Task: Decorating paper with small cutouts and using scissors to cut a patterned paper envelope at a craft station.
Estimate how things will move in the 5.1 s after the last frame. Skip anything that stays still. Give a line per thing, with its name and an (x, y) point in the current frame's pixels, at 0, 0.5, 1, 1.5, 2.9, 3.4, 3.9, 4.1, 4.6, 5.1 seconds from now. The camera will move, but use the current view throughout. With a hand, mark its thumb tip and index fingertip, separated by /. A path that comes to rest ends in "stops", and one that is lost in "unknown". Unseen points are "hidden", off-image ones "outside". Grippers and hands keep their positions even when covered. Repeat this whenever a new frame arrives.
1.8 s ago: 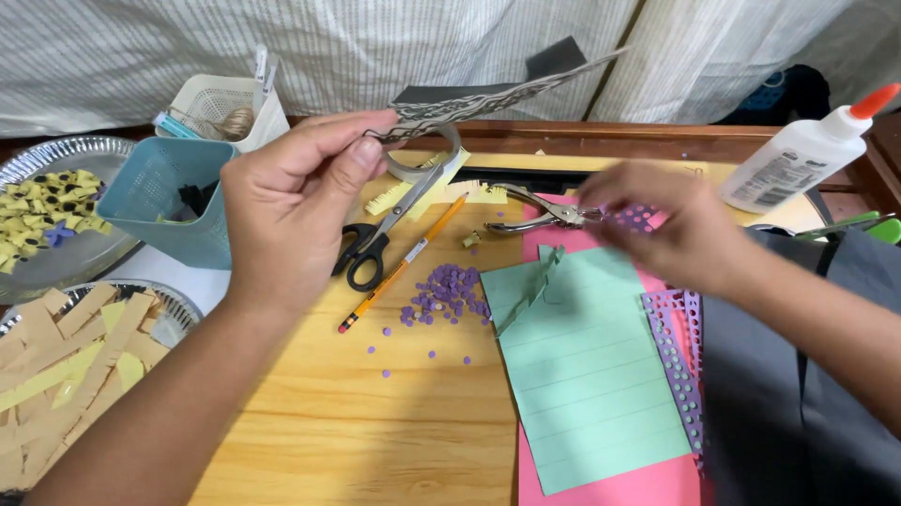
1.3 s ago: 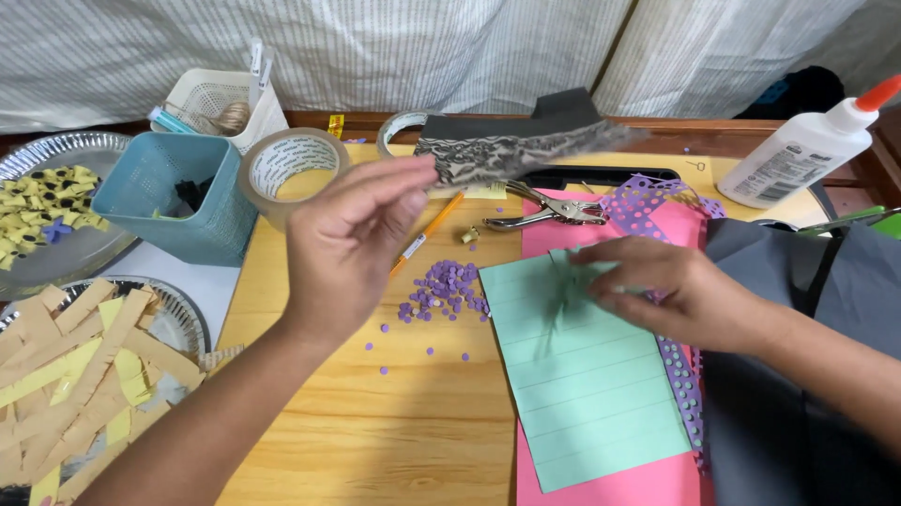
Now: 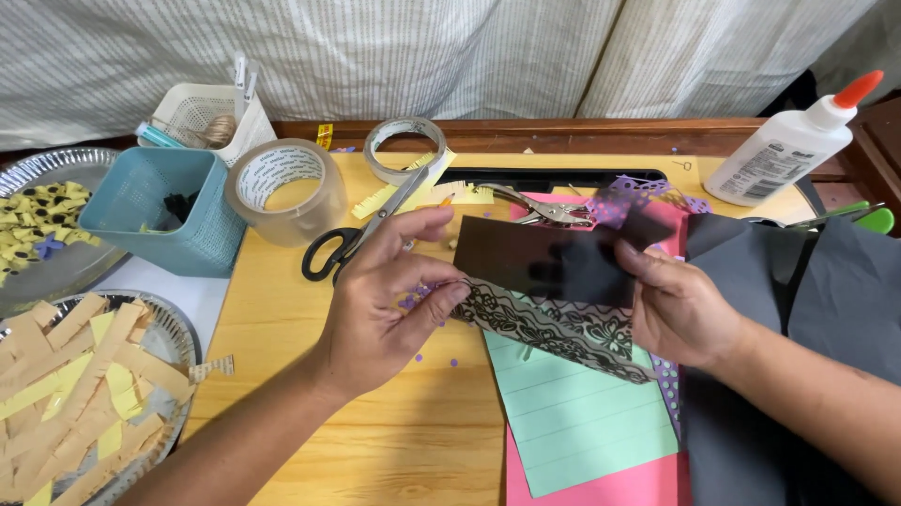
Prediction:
black lace-patterned paper envelope: (549, 291) (536, 285) (530, 279) (521, 289) (530, 280) (534, 279) (531, 253) (523, 264) (539, 310) (550, 260)
left hand: (461, 282)/(460, 282) (455, 270)/(453, 273) (447, 262)/(446, 267) (450, 273)/(443, 243) (455, 291)/(455, 258) (457, 289)/(453, 276) (450, 277)/(423, 275) (464, 294)/(432, 287) (479, 290)/(462, 234) (481, 241)/(476, 212)
right hand: (619, 253)/(581, 242) (611, 266)/(574, 272) (646, 336)/(564, 209) (583, 295)/(585, 299) (596, 275)/(598, 300) (598, 270)/(602, 298) (646, 239)/(591, 309) (629, 257)/(588, 230) (612, 285)/(603, 236) (612, 273)/(598, 242)

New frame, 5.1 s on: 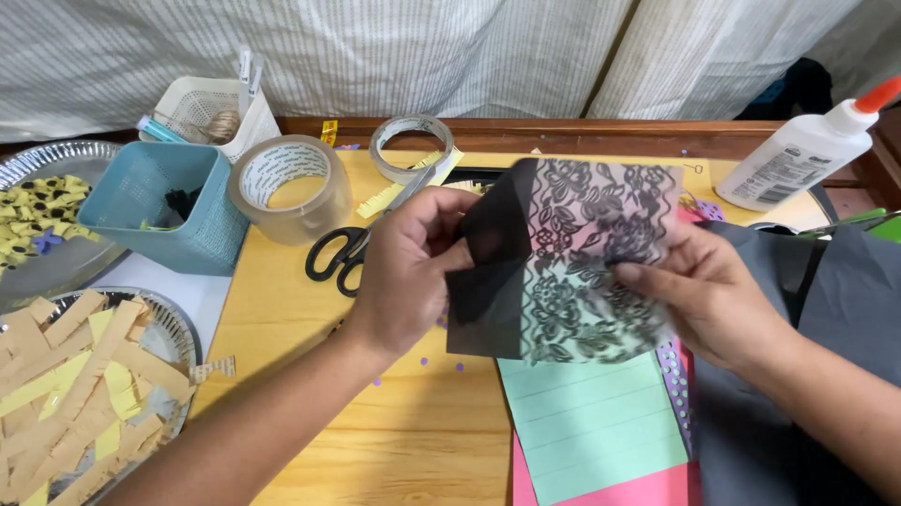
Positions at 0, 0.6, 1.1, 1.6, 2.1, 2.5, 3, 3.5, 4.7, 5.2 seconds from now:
black lace-patterned paper envelope: (563, 260) (515, 294) (530, 335) (558, 324) (545, 328) (544, 316) (542, 322) (543, 329) (542, 338) (542, 340)
black-handled scissors: (363, 239) (363, 239) (363, 239) (369, 233) (361, 218) (424, 255) (459, 260) (471, 256) (487, 255) (487, 255)
left hand: (492, 240)/(487, 210) (489, 191)/(480, 218) (475, 154)/(470, 148) (343, 266)/(342, 260) (336, 252)/(351, 210) (388, 294)/(426, 242) (411, 295)/(462, 238) (421, 290)/(481, 236) (426, 288)/(492, 242) (423, 284)/(495, 242)
right hand: (626, 274)/(611, 242) (651, 241)/(623, 205) (570, 304)/(502, 237) (589, 264)/(559, 201) (588, 266)/(571, 193) (594, 257)/(587, 179) (589, 265)/(582, 188) (587, 268)/(579, 190) (584, 277)/(577, 202) (583, 274)/(577, 202)

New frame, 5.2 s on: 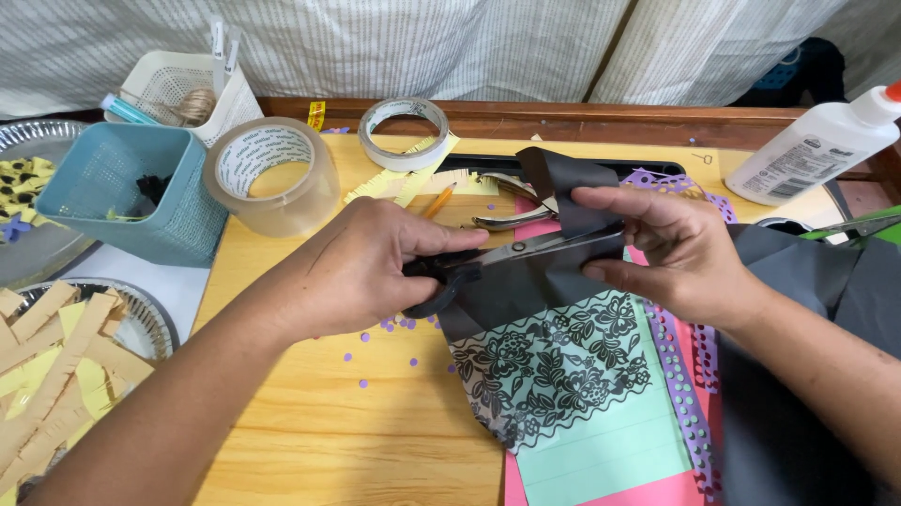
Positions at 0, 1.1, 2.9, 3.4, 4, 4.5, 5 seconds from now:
black lace-patterned paper envelope: (542, 342) (549, 354) (474, 179) (485, 229) (495, 227) (507, 189) (515, 234)
black-handled scissors: (486, 257) (482, 267) (285, 263) stops
black paper offcut strip: hidden (569, 179) hidden outside hidden hidden hidden
left hand: (416, 283)/(494, 239) (413, 293)/(488, 246) (407, 174)/(425, 148) (429, 212)/(435, 211) (437, 214)/(448, 200) (452, 193)/(452, 177) (442, 192)/(462, 167)

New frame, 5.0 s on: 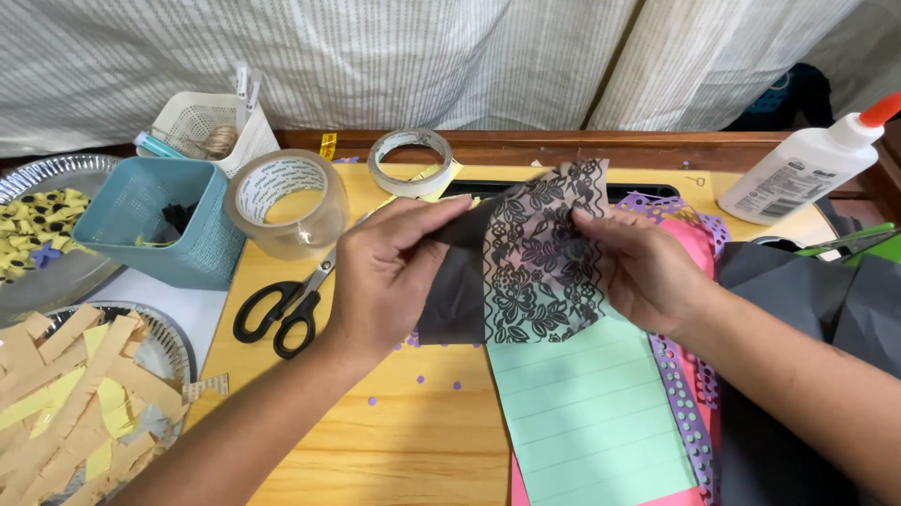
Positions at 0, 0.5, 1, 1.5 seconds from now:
black lace-patterned paper envelope: (518, 263) (527, 281) (531, 236) (511, 254)
left hand: (448, 225)/(466, 202) (453, 245)/(496, 242) (472, 245)/(451, 220) (458, 234)/(454, 212)
right hand: (581, 218)/(559, 221) (593, 222)/(536, 215) (588, 217)/(571, 188) (561, 257)/(564, 224)

